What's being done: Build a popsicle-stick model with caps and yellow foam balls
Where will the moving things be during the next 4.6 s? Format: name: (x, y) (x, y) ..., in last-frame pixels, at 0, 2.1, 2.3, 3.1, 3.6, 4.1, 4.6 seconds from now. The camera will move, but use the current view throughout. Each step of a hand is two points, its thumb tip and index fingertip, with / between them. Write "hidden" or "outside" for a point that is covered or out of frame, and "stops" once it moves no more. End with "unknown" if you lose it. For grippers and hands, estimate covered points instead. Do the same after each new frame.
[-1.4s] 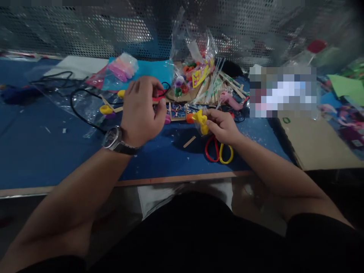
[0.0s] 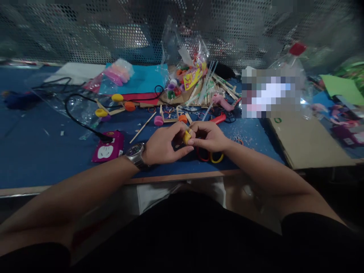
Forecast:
yellow foam clay in a small clear plastic bag: (187, 136) (196, 155) (195, 154) (184, 136) stops
left hand: (192, 148)/(183, 139) (200, 158)/(201, 150) (199, 158)/(202, 149) (197, 143)/(191, 124) (189, 139)/(190, 137) (189, 140)/(185, 143) (199, 153)/(194, 132)

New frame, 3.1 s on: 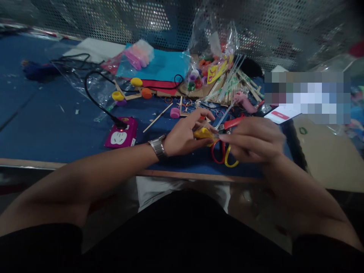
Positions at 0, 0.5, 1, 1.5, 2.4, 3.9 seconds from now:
yellow foam clay in a small clear plastic bag: (204, 133) (202, 134) (201, 135) (205, 136) (206, 133) (207, 125)
left hand: (216, 144)/(213, 121) (207, 138)/(208, 135) (206, 139)/(201, 141) (219, 155)/(215, 131) (221, 153)/(215, 127) (213, 135)/(219, 110)
right hand: (234, 158)/(224, 159) (212, 134)/(206, 132) (209, 137)/(207, 135) (214, 132)/(212, 133) (214, 142)/(213, 141) (211, 136)/(218, 138)

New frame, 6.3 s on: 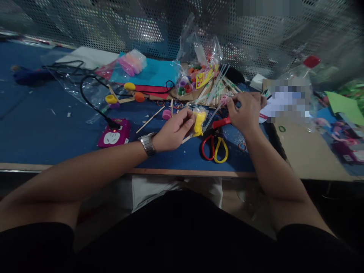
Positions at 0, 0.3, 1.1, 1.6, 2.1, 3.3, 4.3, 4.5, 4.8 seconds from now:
yellow foam clay in a small clear plastic bag: (199, 122) (198, 122) (202, 123) (202, 120) (205, 117) (200, 109) (203, 109) (200, 107) (205, 114)
left hand: (199, 119)/(191, 125) (198, 118)/(190, 123) (201, 126)/(194, 130) (201, 124)/(196, 128) (200, 119)/(191, 127) (198, 120)/(190, 127) (199, 119)/(189, 126) (198, 117)/(189, 124) (202, 123)/(194, 130)
right hand: (227, 97)/(228, 105) (204, 128)/(204, 132) (203, 128)/(206, 134) (206, 125)/(211, 133) (211, 122)/(215, 131) (211, 120)/(212, 132) (212, 124)/(214, 130) (214, 121)/(214, 130) (209, 123)/(214, 133)

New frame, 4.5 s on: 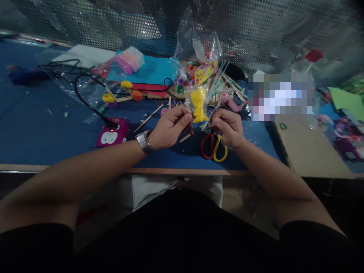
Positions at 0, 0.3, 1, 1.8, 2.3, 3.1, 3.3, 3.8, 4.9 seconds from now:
yellow foam clay in a small clear plastic bag: (198, 105) (203, 112) (205, 113) (200, 115) (199, 114) (204, 108) (205, 107) (205, 104) (197, 111)
left hand: (196, 115)/(187, 123) (200, 122)/(192, 129) (200, 121)/(191, 130) (205, 130)/(196, 135) (204, 126)/(194, 132) (199, 123)/(194, 135) (201, 121)/(189, 136) (199, 120)/(193, 132) (203, 128)/(192, 136)
right hand: (212, 119)/(213, 128) (207, 122)/(213, 131) (208, 121)/(214, 133) (204, 124)/(210, 134) (205, 122)/(209, 133) (210, 120)/(214, 134) (211, 120)/(217, 134) (211, 116)/(216, 131) (204, 125)/(205, 136)

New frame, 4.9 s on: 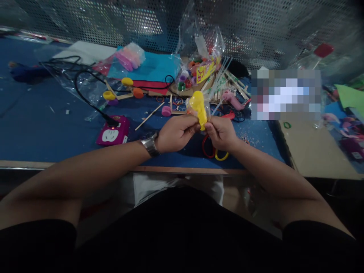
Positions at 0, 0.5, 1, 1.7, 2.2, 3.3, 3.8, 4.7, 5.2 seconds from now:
yellow foam clay in a small clear plastic bag: (198, 109) (197, 111) (196, 109) (207, 95) (208, 99) (211, 97) (206, 116) (202, 115) (199, 117)
left hand: (205, 127)/(193, 135) (205, 128)/(193, 135) (205, 129)/(193, 136) (199, 121)/(195, 131) (205, 127)/(197, 131) (199, 121)/(193, 132) (198, 128)/(184, 137) (196, 118)/(189, 105) (205, 127)/(197, 111)
right hand: (206, 123)/(206, 134) (204, 127)/(203, 134) (205, 125)/(205, 131) (210, 121)/(207, 128) (203, 124)/(201, 126) (205, 123)/(203, 127) (221, 114)/(207, 110) (203, 123)/(203, 103) (200, 137)/(197, 104)

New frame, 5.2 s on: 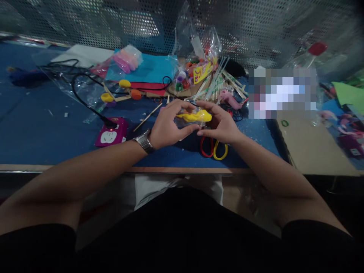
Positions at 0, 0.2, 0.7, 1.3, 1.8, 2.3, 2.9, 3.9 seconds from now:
yellow foam clay in a small clear plastic bag: (196, 117) (197, 118) (198, 117) (199, 118) (197, 119) (195, 123) (194, 121) (195, 125)
left hand: (202, 127)/(194, 111) (202, 128)/(196, 112) (198, 126)/(195, 112) (198, 129)/(197, 111) (199, 130)/(199, 114) (204, 137)/(199, 117) (204, 133)/(198, 117) (205, 139)/(200, 119)
right hand: (197, 137)/(194, 104) (197, 135)/(195, 108) (197, 132)/(197, 110) (197, 133)/(197, 111) (199, 131)/(199, 109) (198, 136)/(196, 117) (199, 132)/(201, 122) (204, 129)/(199, 121)

